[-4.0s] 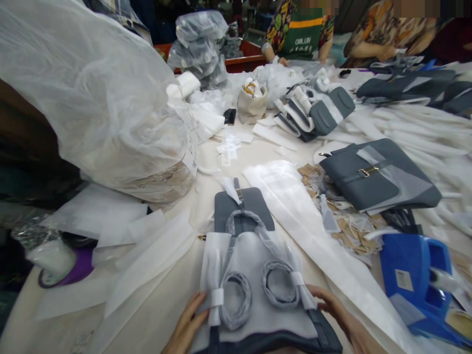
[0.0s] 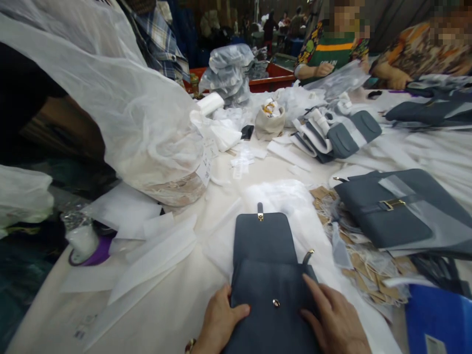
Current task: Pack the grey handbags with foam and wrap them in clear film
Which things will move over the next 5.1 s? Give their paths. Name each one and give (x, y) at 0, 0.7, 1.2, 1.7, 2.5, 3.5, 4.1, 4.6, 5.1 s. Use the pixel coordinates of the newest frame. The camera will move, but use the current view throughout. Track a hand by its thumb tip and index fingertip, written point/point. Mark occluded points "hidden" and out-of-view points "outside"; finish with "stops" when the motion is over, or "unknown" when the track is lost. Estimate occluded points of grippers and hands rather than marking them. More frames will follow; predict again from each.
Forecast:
grey handbag with coiled straps: (271, 295) (268, 281) (268, 297) (276, 312) (276, 302) (277, 298) (276, 300) (276, 298) (275, 305)
translucent film sheet: (220, 241) (219, 235) (275, 228) (295, 322) (280, 308) (288, 306) (285, 306) (284, 299) (281, 311)
narrow white foam strip: hidden hidden hidden hidden (269, 229) (283, 281) (273, 267) (268, 256) (273, 238)
left hand: (245, 304)/(235, 298) (219, 220)/(216, 221) (243, 230)/(232, 229) (273, 273)/(266, 272) (255, 235)/(251, 240) (252, 274)/(262, 269) (259, 272)/(258, 275) (258, 271)/(256, 274) (259, 250)/(260, 246)
right hand: (306, 307)/(302, 282) (294, 303)/(275, 288) (286, 299)/(281, 279) (314, 274)/(307, 285) (309, 290)/(309, 272) (318, 282)/(297, 262) (293, 296)/(284, 272) (290, 297)/(284, 278) (285, 312)/(280, 280)

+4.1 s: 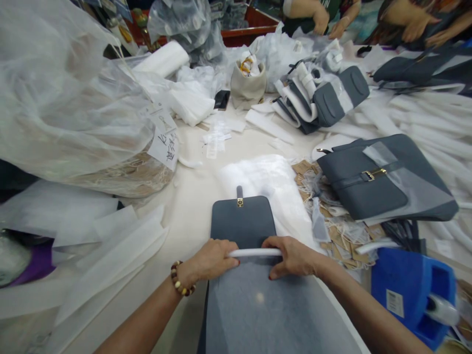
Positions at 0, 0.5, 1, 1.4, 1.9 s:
narrow white foam strip: (252, 253) (246, 243) (251, 223) (262, 248) (259, 258)
left hand: (237, 261)/(235, 264) (234, 263)/(233, 263) (236, 238)/(237, 233) (243, 251)/(242, 255) (255, 279)/(250, 266)
right hand: (273, 280)/(264, 256) (269, 281)/(264, 261) (264, 295)/(260, 263) (266, 299)/(262, 266) (266, 294)/(266, 267)

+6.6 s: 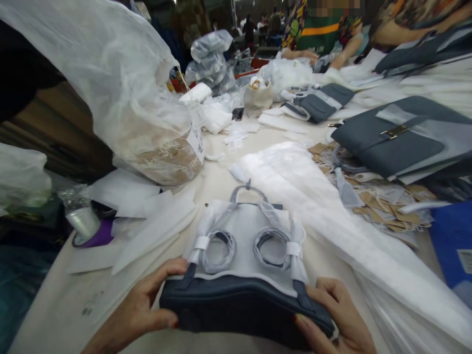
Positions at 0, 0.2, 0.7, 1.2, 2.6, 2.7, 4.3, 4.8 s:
grey handbag with coiled straps: (247, 270) (243, 281) (228, 304) (234, 298) (241, 282) (242, 279) (244, 268) (242, 275)
left hand: (173, 306)/(181, 269) (193, 287)/(195, 273) (169, 281)/(185, 272) (261, 287)/(256, 304) (276, 297)/(283, 306) (276, 290)/(279, 303) (281, 287)/(276, 284) (277, 272)/(270, 276)

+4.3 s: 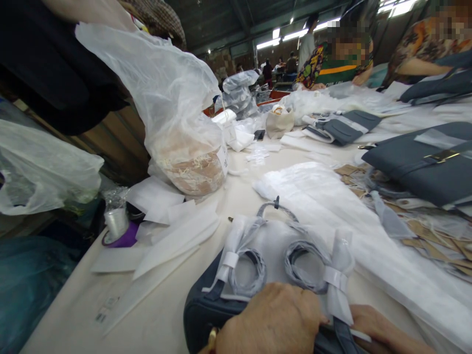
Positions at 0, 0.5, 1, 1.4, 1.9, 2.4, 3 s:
grey handbag with coiled straps: (273, 295) (272, 303) (268, 314) (266, 312) (263, 308) (262, 303) (263, 326)
left hand: (324, 326)/(313, 323) (317, 305)/(305, 310) (231, 287)/(225, 279) (222, 281)/(224, 265) (223, 272)/(226, 266) (213, 292)/(229, 256) (224, 314)/(227, 275)

